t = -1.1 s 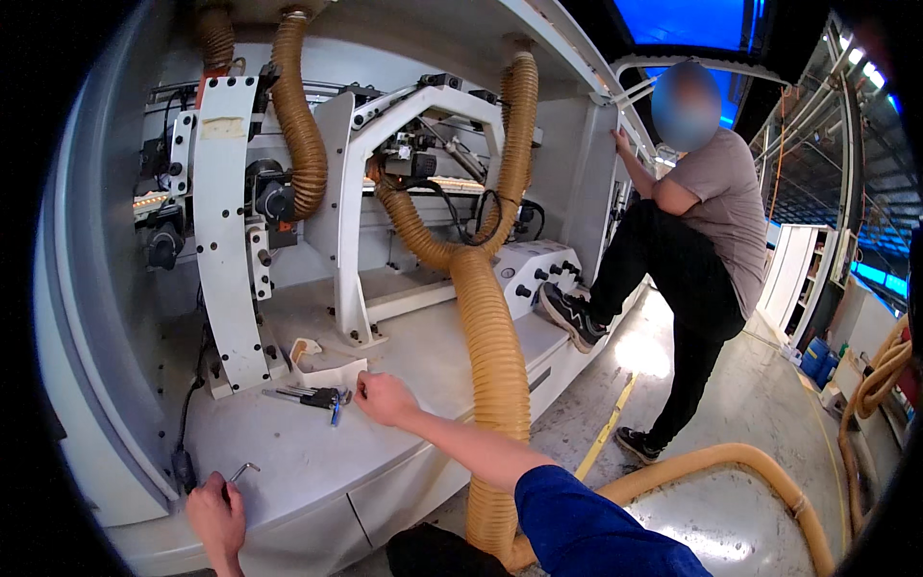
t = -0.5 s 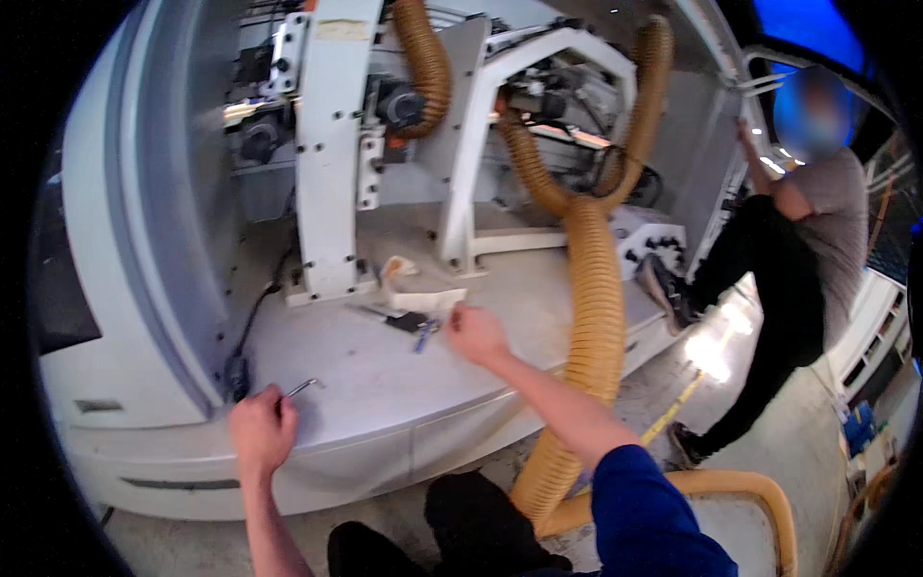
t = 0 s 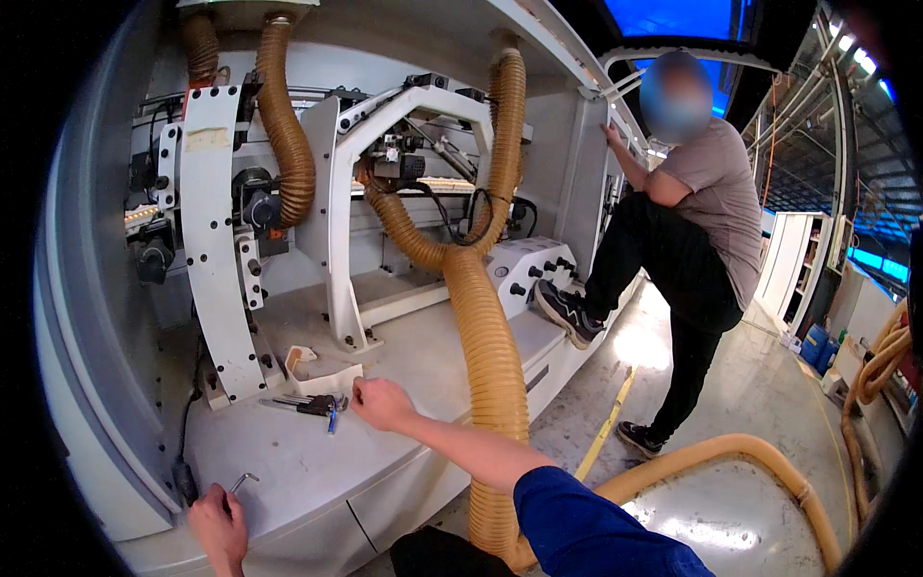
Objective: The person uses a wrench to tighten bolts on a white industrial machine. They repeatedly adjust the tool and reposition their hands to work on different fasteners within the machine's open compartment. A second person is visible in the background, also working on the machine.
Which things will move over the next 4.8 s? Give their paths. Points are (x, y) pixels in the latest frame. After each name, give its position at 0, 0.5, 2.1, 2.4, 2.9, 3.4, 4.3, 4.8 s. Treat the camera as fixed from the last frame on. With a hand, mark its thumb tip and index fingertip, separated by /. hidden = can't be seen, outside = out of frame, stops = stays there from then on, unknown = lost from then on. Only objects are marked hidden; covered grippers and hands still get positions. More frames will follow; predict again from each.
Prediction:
silver L-shaped hex key: (241, 482) (239, 484) (240, 486) (245, 486) (241, 481) (247, 478) (217, 457) (213, 462)
left hand: (225, 497)/(221, 507) (226, 500)/(222, 510) (229, 500)/(226, 511) (232, 502)/(228, 513) (226, 496)/(223, 506) (241, 491)/(236, 498) (210, 480)/(207, 482) (207, 481)/(206, 485)

